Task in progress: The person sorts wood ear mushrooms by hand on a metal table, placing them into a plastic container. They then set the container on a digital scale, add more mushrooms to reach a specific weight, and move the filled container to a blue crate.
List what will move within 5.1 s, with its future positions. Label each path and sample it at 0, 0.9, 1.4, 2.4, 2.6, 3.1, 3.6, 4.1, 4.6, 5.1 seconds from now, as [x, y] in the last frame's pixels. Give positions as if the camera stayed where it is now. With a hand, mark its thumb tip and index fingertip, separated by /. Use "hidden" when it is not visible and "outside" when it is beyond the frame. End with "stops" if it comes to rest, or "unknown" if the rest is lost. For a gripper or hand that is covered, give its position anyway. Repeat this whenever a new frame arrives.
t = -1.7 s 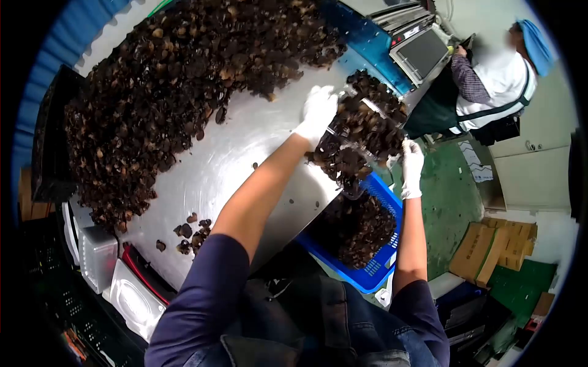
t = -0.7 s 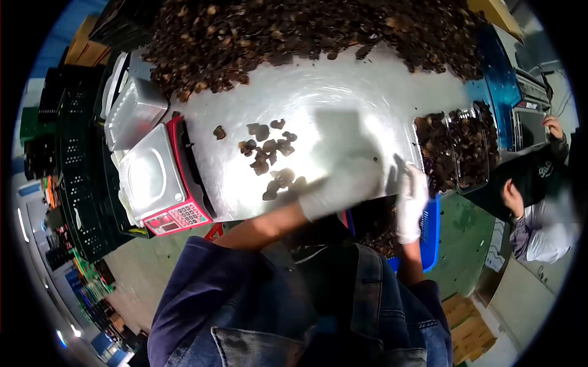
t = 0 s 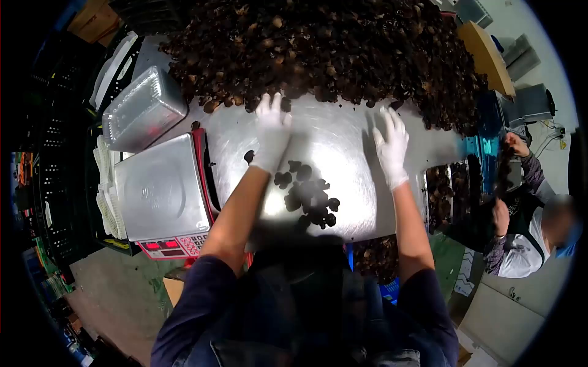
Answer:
left hand: [288, 114]/[277, 93] [310, 162]/[314, 139] [310, 141]/[314, 122] [312, 162]/[313, 150] [316, 161]/[317, 152] [346, 176]/[347, 170] [317, 136]/[320, 130] [338, 129]/[334, 116] [304, 166]/[310, 153] [317, 130]/[305, 127]
right hand: [375, 130]/[383, 109] [394, 150]/[401, 133] [373, 152]/[376, 136] [374, 144]/[380, 138] [367, 163]/[369, 164] [377, 155]/[378, 155] [382, 173]/[382, 170] [358, 133]/[367, 114] [355, 183]/[358, 175] [397, 199]/[404, 204]

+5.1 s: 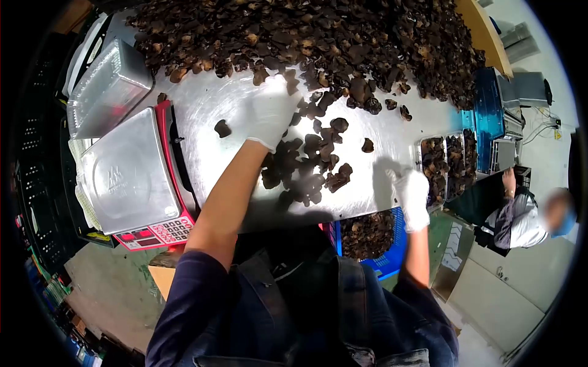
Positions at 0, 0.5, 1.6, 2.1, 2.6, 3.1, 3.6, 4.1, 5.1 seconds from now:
left hand: [298, 94]/[285, 91] [284, 118]/[276, 108] [323, 129]/[329, 126] [334, 99]/[335, 91] [333, 117]/[341, 111] [372, 93]/[373, 86] [364, 111]/[366, 105] [360, 92]/[363, 84] [361, 89]/[356, 81]
right hand: [391, 173]/[399, 179] [321, 97]/[322, 96] [399, 103]/[412, 98] [388, 80]/[398, 69] [410, 87]/[419, 83] [404, 76]/[416, 69] [404, 106]/[413, 97] [404, 84]/[413, 79] [391, 84]/[392, 83]

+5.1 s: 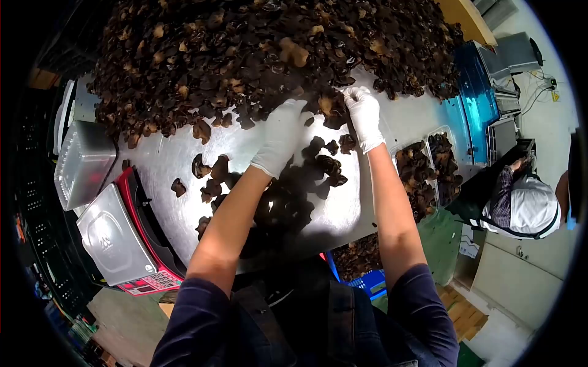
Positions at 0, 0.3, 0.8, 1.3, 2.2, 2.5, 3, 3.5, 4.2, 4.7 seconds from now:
handful of wood ear mushrooms: [287, 195] [287, 195] [287, 195] [287, 195] [287, 195] [287, 195] [271, 203] [247, 206] stops
left hand: [307, 114]/[302, 105] [301, 114]/[299, 105] [330, 157]/[332, 139] [301, 188]/[305, 166] [238, 182]/[234, 166] [229, 169]/[224, 154] [272, 160]/[276, 140] [208, 157]/[206, 146] [217, 137]/[217, 129] [235, 141]/[231, 140]
right hand: [345, 96]/[347, 94] [367, 212]/[365, 209] [340, 146]/[341, 144] [332, 98]/[335, 106] [315, 134]/[317, 136] [319, 128]/[330, 124] [304, 171]/[309, 142] [238, 130]/[240, 107] [277, 136]/[278, 128] [242, 174]/[238, 166]

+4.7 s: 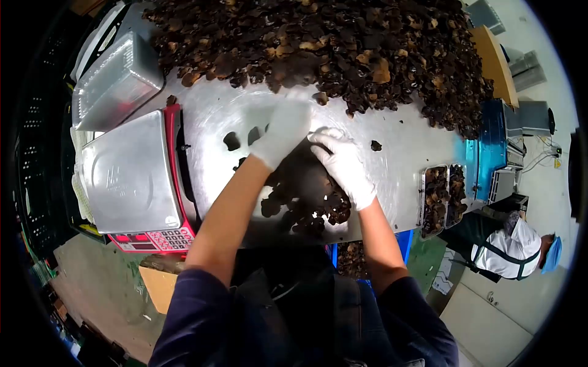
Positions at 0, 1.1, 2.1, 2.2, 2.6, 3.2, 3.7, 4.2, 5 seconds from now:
handful of wood ear mushrooms: [305, 188] [305, 188] [305, 188] [305, 188] [305, 188] [305, 188] [305, 188] [305, 188] [310, 173]
left hand: [309, 115]/[303, 113] [334, 101]/[333, 98] [275, 112]/[284, 97] [164, 83]/[165, 60] [104, 129]/[103, 105] [103, 96]/[106, 87] [98, 94]/[101, 88] [124, 202]/[114, 185] [305, 192]/[313, 148]
right hand: [315, 146]/[313, 138] [353, 156]/[354, 144] [393, 200]/[396, 191] [384, 199]/[387, 192] [370, 202]/[382, 184] [368, 216]/[390, 200] [366, 217]/[374, 205] [301, 229]/[340, 198] [306, 193]/[317, 159]

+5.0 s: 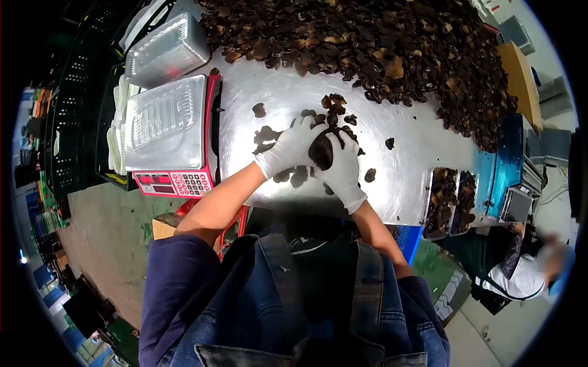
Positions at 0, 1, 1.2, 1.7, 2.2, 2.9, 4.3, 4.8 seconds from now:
handful of wood ear mushrooms: [322, 147] [166, 115] [163, 113] [159, 116] stops
left hand: [314, 162]/[326, 124] [153, 127]/[147, 103] [147, 134]/[140, 100] [122, 111]/[122, 98] [133, 88]/[133, 86] [108, 134]/[108, 127] [270, 149]/[271, 144] [117, 140]/[116, 131]
right hand: [315, 164]/[328, 134] [160, 122]/[154, 104] [160, 126]/[151, 95] [159, 91]/[158, 74] [212, 82]/[212, 73] [249, 122]/[245, 115] [292, 118]/[289, 112] [224, 112]/[219, 103]

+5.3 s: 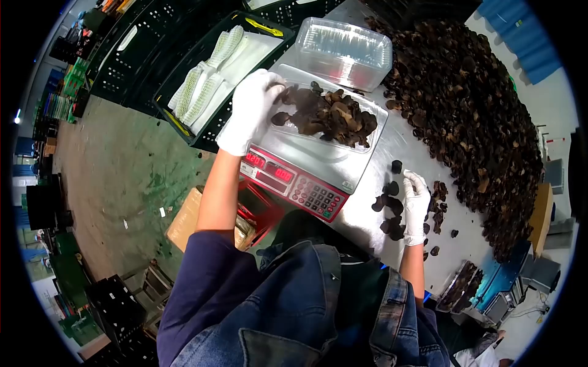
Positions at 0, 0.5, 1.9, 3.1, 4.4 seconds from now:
clear plastic container: [325, 115] [325, 115] [459, 291] [477, 291] [482, 283]
handful of wood ear mushrooms: [326, 115] [326, 115] [460, 291] [477, 291] [482, 283]
left hand: [281, 89]/[280, 85] [397, 198]/[402, 185] [485, 276]/[486, 266] [474, 294]/[472, 286] [336, 45]/[333, 46]
right hand: [405, 180]/[405, 174] [425, 183]/[425, 176] [462, 319]/[459, 318] [443, 305]/[449, 307] [396, 194]/[398, 181]

